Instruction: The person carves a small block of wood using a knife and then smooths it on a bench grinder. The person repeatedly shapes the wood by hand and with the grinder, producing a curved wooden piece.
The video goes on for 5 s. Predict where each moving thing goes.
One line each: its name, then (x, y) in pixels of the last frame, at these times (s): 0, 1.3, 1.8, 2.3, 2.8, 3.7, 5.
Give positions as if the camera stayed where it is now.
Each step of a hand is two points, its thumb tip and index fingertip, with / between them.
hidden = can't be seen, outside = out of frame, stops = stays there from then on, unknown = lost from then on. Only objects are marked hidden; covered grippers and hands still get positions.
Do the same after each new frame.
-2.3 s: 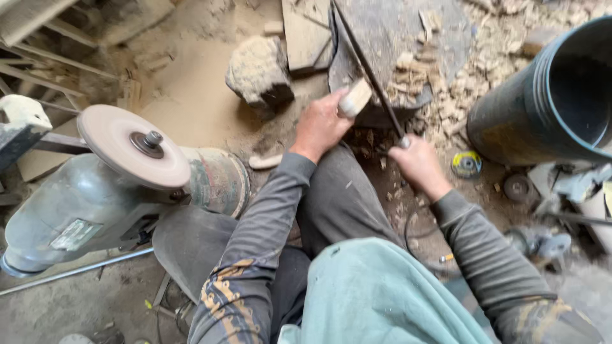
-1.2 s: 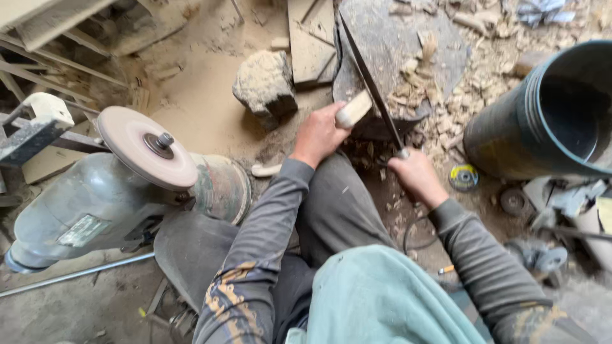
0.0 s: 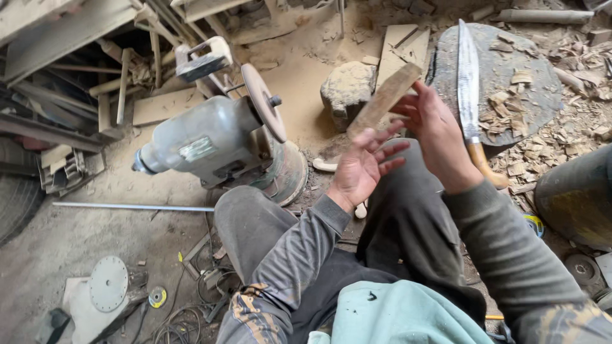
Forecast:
small pale wooden block: (384, 100) (313, 142) (309, 142) (308, 139) (312, 144) (312, 144) (303, 123)
left hand: (370, 134)/(388, 119) (335, 160)/(350, 171) (326, 158)/(342, 172) (324, 156)/(338, 170) (334, 163)/(350, 174) (333, 160)/(349, 175) (319, 139)/(332, 151)
right hand: (430, 99)/(413, 89) (295, 120)/(297, 117) (294, 115)/(297, 112) (296, 112)/(296, 108) (294, 119)/(297, 117) (296, 120)/(300, 118) (299, 98)/(298, 96)

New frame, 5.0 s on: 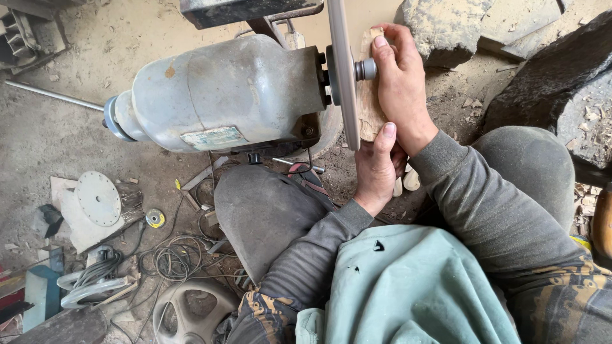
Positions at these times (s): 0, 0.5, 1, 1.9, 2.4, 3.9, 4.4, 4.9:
small pale wooden block: (370, 88) (378, 81) (373, 88) (373, 135) (379, 153) (372, 98) (373, 91) (391, 89)
left hand: (388, 127)/(396, 146) (382, 124)/(395, 140) (382, 131)/(397, 146) (405, 173)/(413, 187) (419, 187)/(426, 194) (390, 142)/(392, 177) (381, 134)/(389, 170) (380, 135)/(390, 154)
right hand: (379, 41)/(375, 31) (405, 40)/(402, 32) (397, 43)/(392, 35) (371, 88)/(371, 79) (369, 112)/(367, 99) (380, 53)/(384, 42) (394, 45)/(395, 33) (425, 43)/(431, 39)

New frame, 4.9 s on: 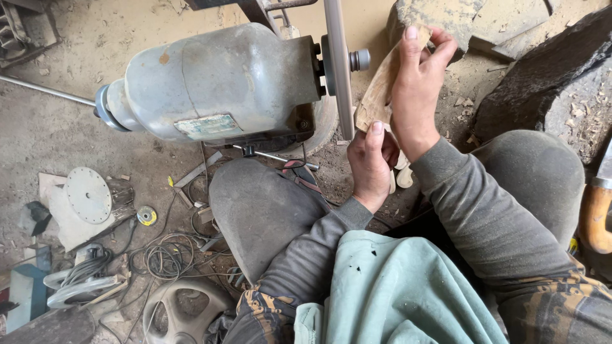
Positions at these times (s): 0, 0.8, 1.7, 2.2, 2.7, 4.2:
small pale wooden block: (384, 80) (377, 77) (373, 77) (403, 98) (406, 118) (394, 71)
left hand: (374, 125)/(384, 144) (378, 118)/(386, 152) (373, 122)/(381, 156) (413, 146)/(395, 131) (425, 173)/(412, 161) (390, 129)/(401, 130)
right hand: (417, 36)/(423, 34) (409, 10)/(393, 24) (405, 22)/(402, 29) (436, 50)/(412, 33) (436, 77)/(416, 56) (422, 33)/(407, 20)

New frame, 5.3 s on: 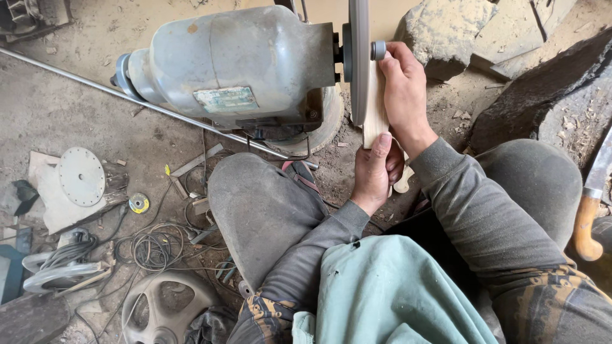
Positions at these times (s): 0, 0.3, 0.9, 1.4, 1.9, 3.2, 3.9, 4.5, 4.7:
small pale wooden block: (376, 100) (372, 84) (367, 88) (370, 120) (367, 99) (362, 76) (366, 109) (404, 135) (389, 130)
left hand: (384, 137)/(384, 166) (380, 124)/(382, 149) (375, 125)/(380, 157) (379, 161)/(388, 188) (377, 140)/(383, 170) (370, 109)/(385, 111) (376, 150)/(384, 176) (417, 188)/(412, 190) (398, 176)/(402, 198)
right hand: (388, 56)/(374, 54) (383, 41)/(372, 44) (380, 45)/(370, 44) (381, 74)/(373, 68) (381, 55)/(370, 56) (378, 34)/(369, 37) (377, 63)/(369, 62) (427, 103)/(408, 80) (399, 94)/(389, 80)

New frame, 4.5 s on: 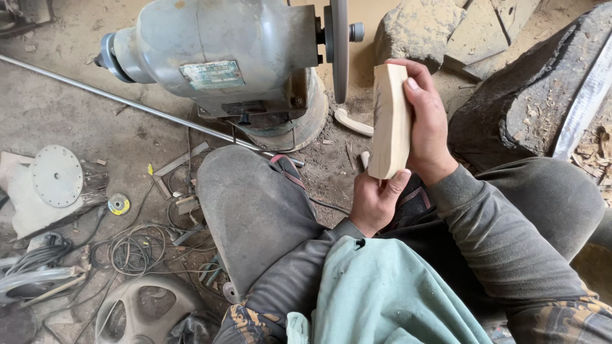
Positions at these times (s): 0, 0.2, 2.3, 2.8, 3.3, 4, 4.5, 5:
small pale wooden block: (390, 120) (376, 117) (401, 120) (367, 105) (358, 91) (357, 85) (359, 110) (357, 100)
left hand: (405, 172)/(401, 176) (387, 161)/(391, 184) (405, 165)/(379, 133) (381, 148)/(390, 169) (371, 129)/(377, 157) (368, 118)/(374, 150) (371, 149)/(380, 173) (370, 136)/(378, 167)
right hand: (410, 87)/(392, 67) (384, 81)/(374, 69) (425, 84)/(417, 80) (375, 67)/(374, 66) (367, 54)/(362, 52) (368, 44)/(359, 39) (367, 71)/(366, 71) (364, 63)/(362, 64)

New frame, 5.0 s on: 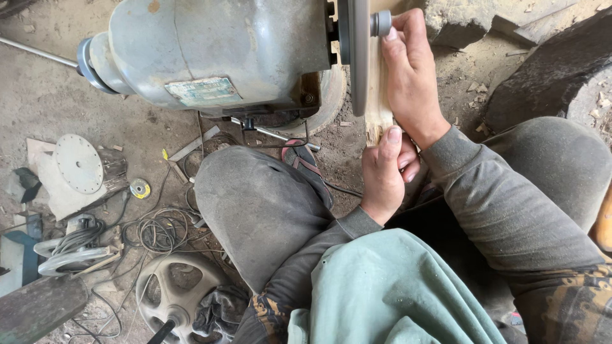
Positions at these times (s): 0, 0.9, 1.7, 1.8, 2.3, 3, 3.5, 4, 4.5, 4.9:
small pale wooden block: (378, 84) (374, 53) (365, 45) (365, 46) (365, 50) (400, 137) (401, 136) (368, 105) (371, 92) (368, 62)
left hand: (391, 131)/(399, 164) (382, 102)/(397, 127) (377, 90)/(388, 116) (376, 91)/(388, 116) (377, 101)/(392, 126) (425, 192)/(411, 180) (419, 192)/(419, 197) (381, 160)/(388, 187) (382, 143)/(386, 175) (379, 116)/(384, 152)
right hand: (389, 36)/(386, 37) outside outside outside outside (423, 91)/(403, 76) (419, 89)/(408, 72) (380, 63)/(381, 59) (381, 41)/(383, 42) (383, 7)/(379, 9)

